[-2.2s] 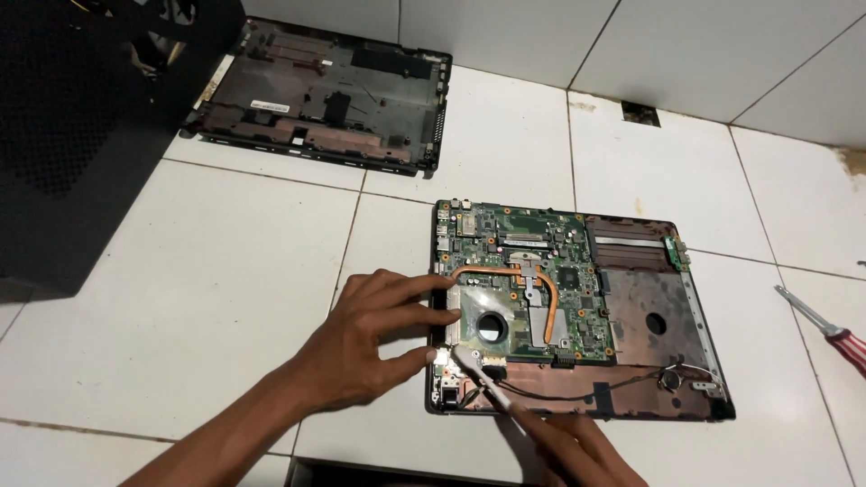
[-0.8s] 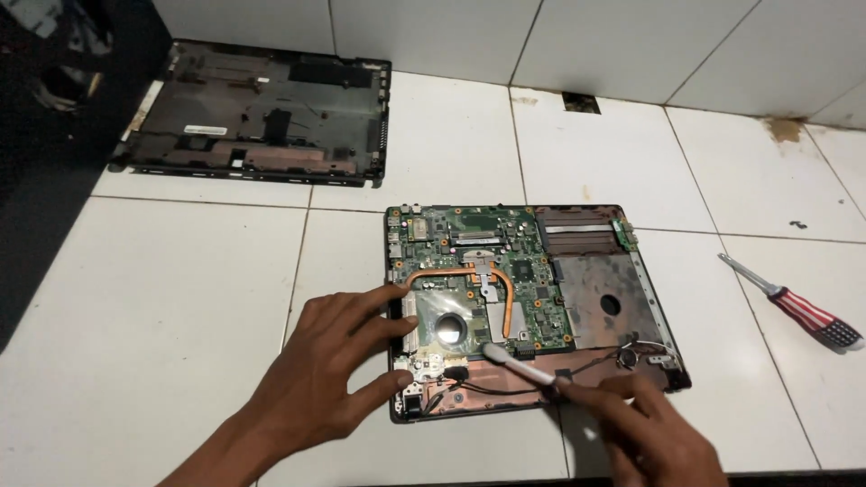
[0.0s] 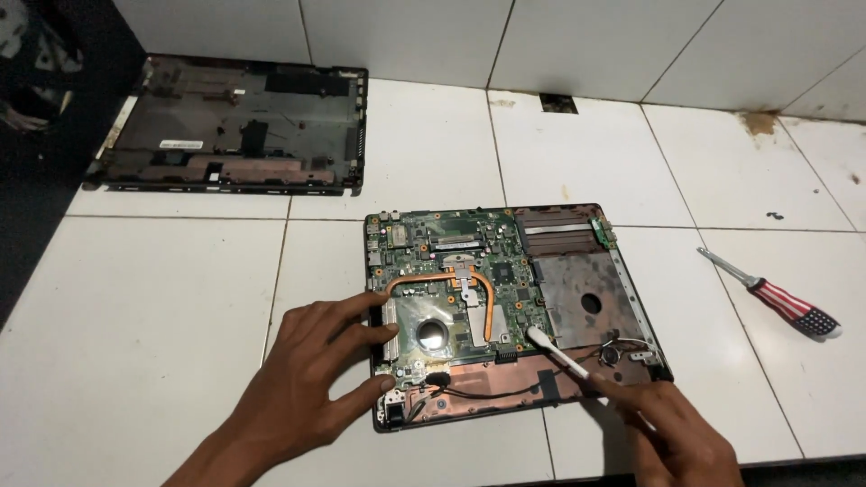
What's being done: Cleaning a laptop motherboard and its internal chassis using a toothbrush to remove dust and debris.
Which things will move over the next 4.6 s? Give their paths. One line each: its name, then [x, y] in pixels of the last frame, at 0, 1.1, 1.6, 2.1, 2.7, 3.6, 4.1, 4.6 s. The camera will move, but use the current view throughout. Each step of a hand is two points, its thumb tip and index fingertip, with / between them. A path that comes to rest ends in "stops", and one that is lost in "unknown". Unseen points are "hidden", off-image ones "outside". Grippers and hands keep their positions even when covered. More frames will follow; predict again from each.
white and purple toothbrush: [579, 369] [585, 357] [548, 345] [481, 367] [467, 333] [413, 338] [456, 337] [511, 401]
right hand: [645, 435]/[596, 391] [670, 417]/[607, 365] [631, 386]/[562, 350] [499, 437]/[483, 382] [475, 401]/[473, 348] [444, 390]/[425, 359] [476, 394]/[464, 353] [553, 447]/[525, 416]

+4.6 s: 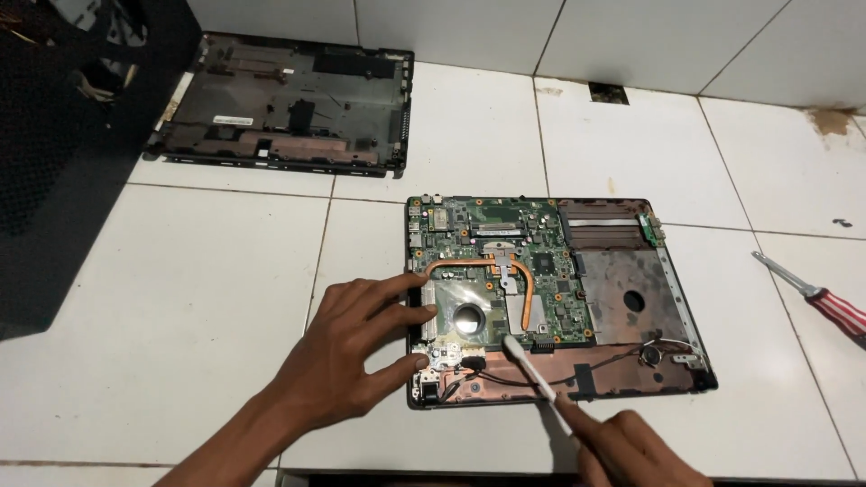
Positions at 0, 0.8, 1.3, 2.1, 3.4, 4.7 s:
white and purple toothbrush: [545, 388] [518, 387] [572, 379] [630, 364] [571, 331] [598, 339]
right hand: [586, 437]/[559, 404] [533, 452]/[525, 407] [620, 438]/[591, 393] [674, 421]/[646, 379] [584, 389]/[579, 346] [615, 395]/[611, 361]

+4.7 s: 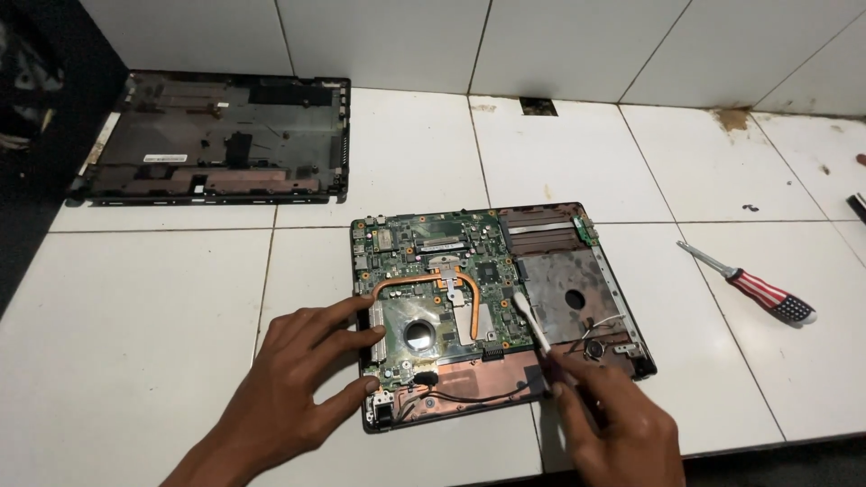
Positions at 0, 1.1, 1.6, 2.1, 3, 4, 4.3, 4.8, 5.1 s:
white and purple toothbrush: [544, 344] hidden [526, 379] [538, 409] [498, 415] [594, 395] [596, 396] [645, 395] [636, 395]
open laptop chassis with motherboard: [491, 310] [523, 327] [480, 279] [477, 276] [479, 268] stops
left hand: [375, 386]/[378, 343] [393, 377]/[403, 329] [426, 437]/[438, 392] [419, 429]/[410, 338] [413, 416]/[401, 322] [409, 407]/[399, 317] stops
right hand: [564, 396]/[558, 363] [506, 464]/[481, 446] [559, 411]/[547, 386] [591, 449]/[568, 409] [531, 437]/[522, 416] [635, 422]/[623, 398] [633, 423]/[619, 401] [683, 420]/[675, 400] [676, 424]/[665, 404]

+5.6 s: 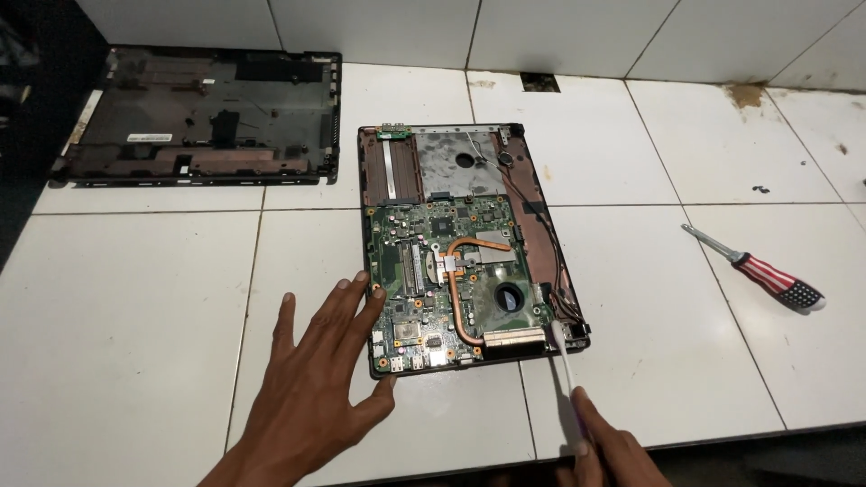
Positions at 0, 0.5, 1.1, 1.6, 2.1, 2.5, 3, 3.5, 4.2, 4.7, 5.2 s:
white and purple toothbrush: [570, 379] [556, 393] [559, 338] [585, 384] [593, 375] [478, 364] [475, 365] [485, 380] [437, 326] [433, 352] [427, 361]
right hand: [575, 452]/[579, 397] [570, 410]/[529, 469] [580, 405]/[570, 358] [592, 465]/[586, 395] [607, 444]/[608, 390] [495, 441]/[488, 386] [494, 441]/[486, 381] [493, 462]/[490, 410] [459, 403]/[449, 347] [455, 435]/[442, 362] [460, 436]/[439, 375]

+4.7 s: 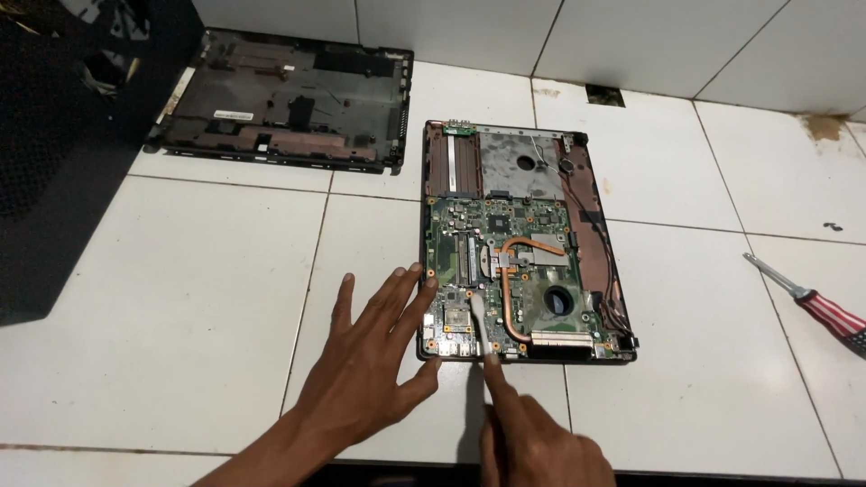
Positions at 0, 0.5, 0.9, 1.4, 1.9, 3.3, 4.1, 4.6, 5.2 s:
white and purple toothbrush: [486, 342] [481, 349] [488, 333] [517, 319] [492, 321] [551, 361] [524, 373] [535, 379] [556, 387]
right hand: [500, 425]/[494, 353] [508, 426]/[493, 364] [503, 415]/[495, 346] [585, 369]/[532, 326] [527, 346]/[510, 326] [590, 402]/[575, 373] [551, 403]/[543, 387] [567, 409]/[555, 393] [586, 409]/[580, 399]

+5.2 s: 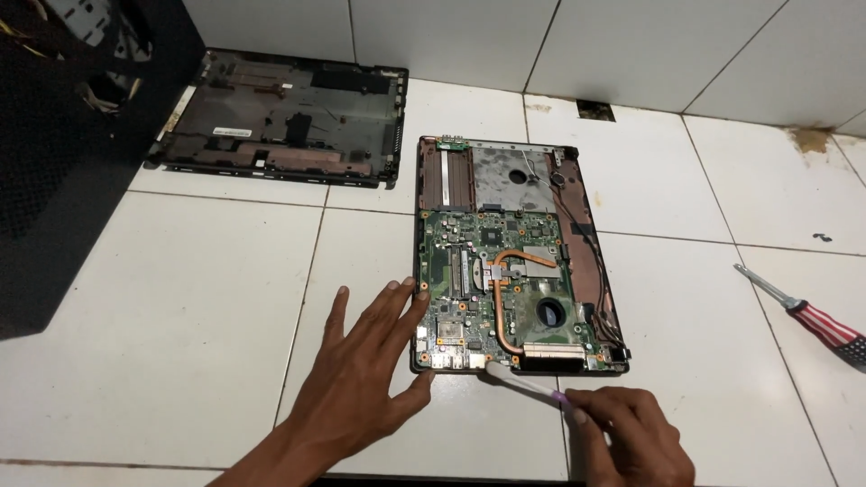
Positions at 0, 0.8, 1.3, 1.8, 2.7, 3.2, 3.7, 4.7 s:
white and purple toothbrush: [548, 394] [543, 392] [546, 390] [535, 384] [570, 391] [584, 400] [620, 401] [622, 388]
right hand: [577, 416]/[572, 406] [570, 412]/[570, 402] [569, 408]/[575, 401] [561, 408]/[564, 397] [595, 416]/[595, 404] [610, 426]/[613, 413] [651, 434]/[650, 419] [651, 420]/[651, 401]

